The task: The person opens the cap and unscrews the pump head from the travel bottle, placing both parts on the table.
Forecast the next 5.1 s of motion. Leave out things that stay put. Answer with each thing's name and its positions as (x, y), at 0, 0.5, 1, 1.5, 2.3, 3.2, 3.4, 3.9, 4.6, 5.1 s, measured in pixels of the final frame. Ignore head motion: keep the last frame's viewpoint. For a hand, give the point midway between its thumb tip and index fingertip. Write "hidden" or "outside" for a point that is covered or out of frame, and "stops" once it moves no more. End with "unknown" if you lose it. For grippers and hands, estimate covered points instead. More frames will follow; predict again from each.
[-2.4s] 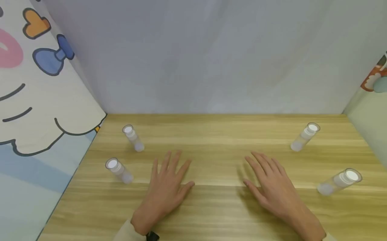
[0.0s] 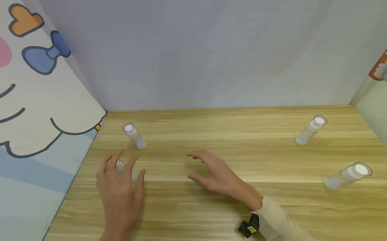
clear travel bottle: (129, 174) (129, 174) (129, 174) (129, 174) (129, 174) (126, 171) (127, 172) (135, 167) (156, 166) (171, 167)
clear plastic cap: (119, 166) (119, 166) (119, 166) (119, 166) (119, 166) (115, 163) (116, 164) (122, 162) (136, 160) (151, 163)
white pump head: (120, 167) (120, 167) (120, 167) (120, 167) (120, 167) (117, 165) (118, 165) (125, 163) (141, 161) (157, 163)
left hand: (142, 162) (128, 161) (123, 161) (119, 162) (120, 159) (120, 159) (122, 158) (129, 158) (143, 156) (158, 157)
right hand: (186, 162) (174, 161) (165, 162) (154, 164) (141, 168) (129, 169) (129, 168) (135, 166) (153, 163) (168, 164)

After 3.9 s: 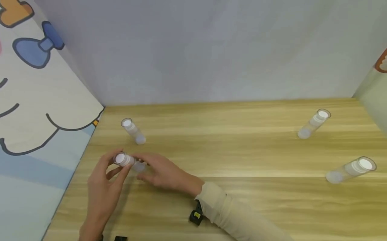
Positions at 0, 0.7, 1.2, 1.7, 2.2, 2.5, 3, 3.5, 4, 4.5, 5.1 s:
clear travel bottle: (135, 164) (156, 164) (172, 165) (184, 169) (201, 174) (213, 176) (226, 178) (233, 178) (234, 179) (235, 182) (247, 184)
clear plastic cap: (122, 159) (136, 158) (151, 161) (162, 163) (178, 169) (190, 169) (202, 174) (210, 177) (211, 177) (207, 179) (185, 164)
white pump head: (125, 160) (141, 159) (157, 161) (167, 163) (183, 170) (194, 170) (208, 176) (215, 178) (215, 178) (214, 180) (225, 178)
left hand: (128, 155) (143, 153) (158, 154) (168, 156) (182, 161) (195, 164) (210, 172) (217, 173) (216, 172) (207, 174) (190, 161)
right hand: (135, 163) (153, 160) (169, 160) (178, 163) (192, 168) (203, 170) (213, 172) (216, 172) (215, 172) (217, 176) (227, 178)

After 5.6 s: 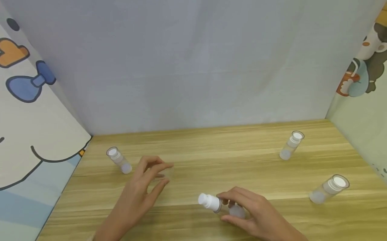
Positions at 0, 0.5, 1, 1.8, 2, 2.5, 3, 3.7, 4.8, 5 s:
clear travel bottle: (230, 208) (233, 213) (234, 212) (231, 211) (231, 210) (231, 212) (234, 207) (234, 201) (226, 206) (226, 206)
clear plastic cap: (162, 174) (165, 162) (166, 153) stops
white pump head: (209, 202) (211, 205) (217, 208) (219, 207) (219, 207) (218, 208) (219, 204) (216, 198) stops
left hand: (170, 170) (168, 160) (173, 151) (172, 149) (172, 149) (170, 147) (168, 150) (192, 176) (214, 200) (216, 200)
right hand: (215, 203) (217, 207) (221, 206) (219, 206) (218, 207) (219, 207) (220, 203) (220, 196) (215, 202) (216, 201)

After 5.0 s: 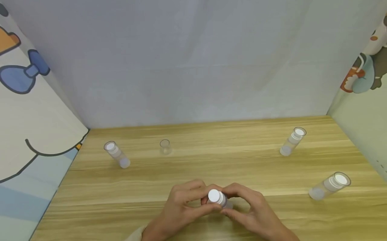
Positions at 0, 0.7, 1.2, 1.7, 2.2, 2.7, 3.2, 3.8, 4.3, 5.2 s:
white pump head: (216, 197) (219, 189) (216, 188) (213, 192) (211, 195) (214, 199) (210, 196) (214, 196) (213, 198) (212, 203)
left hand: (216, 197) (220, 187) (214, 180) (217, 189) (218, 194) (217, 195) (217, 194) (213, 189) (211, 198) (214, 200)

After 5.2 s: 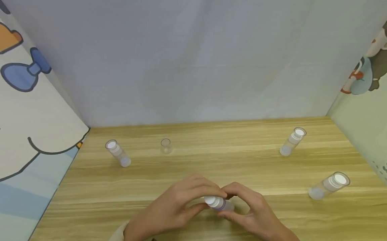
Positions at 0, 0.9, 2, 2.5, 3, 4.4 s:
clear travel bottle: (226, 206) (225, 207) (225, 209) (224, 208) (223, 210) (222, 212)
white pump head: (213, 201) (213, 200) (208, 196) (199, 172) (193, 150) hidden
left hand: (215, 198) (220, 200) (212, 196) (204, 167) (193, 147) (187, 144)
right hand: (215, 200) (215, 201) (216, 202) (216, 203) (215, 206) (213, 208)

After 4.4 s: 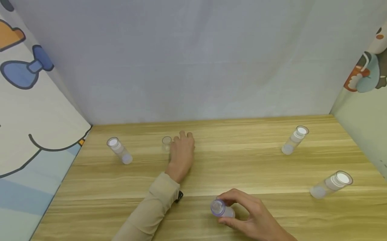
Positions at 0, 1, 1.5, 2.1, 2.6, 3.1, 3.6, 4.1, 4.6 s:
clear travel bottle: (223, 210) (224, 210) (224, 210) (224, 210) (224, 209) (224, 209) (224, 209) (223, 205) (221, 188)
left hand: (189, 142) (189, 139) (189, 137) (157, 129) (126, 128) (111, 138) (118, 144) (124, 150) (122, 153)

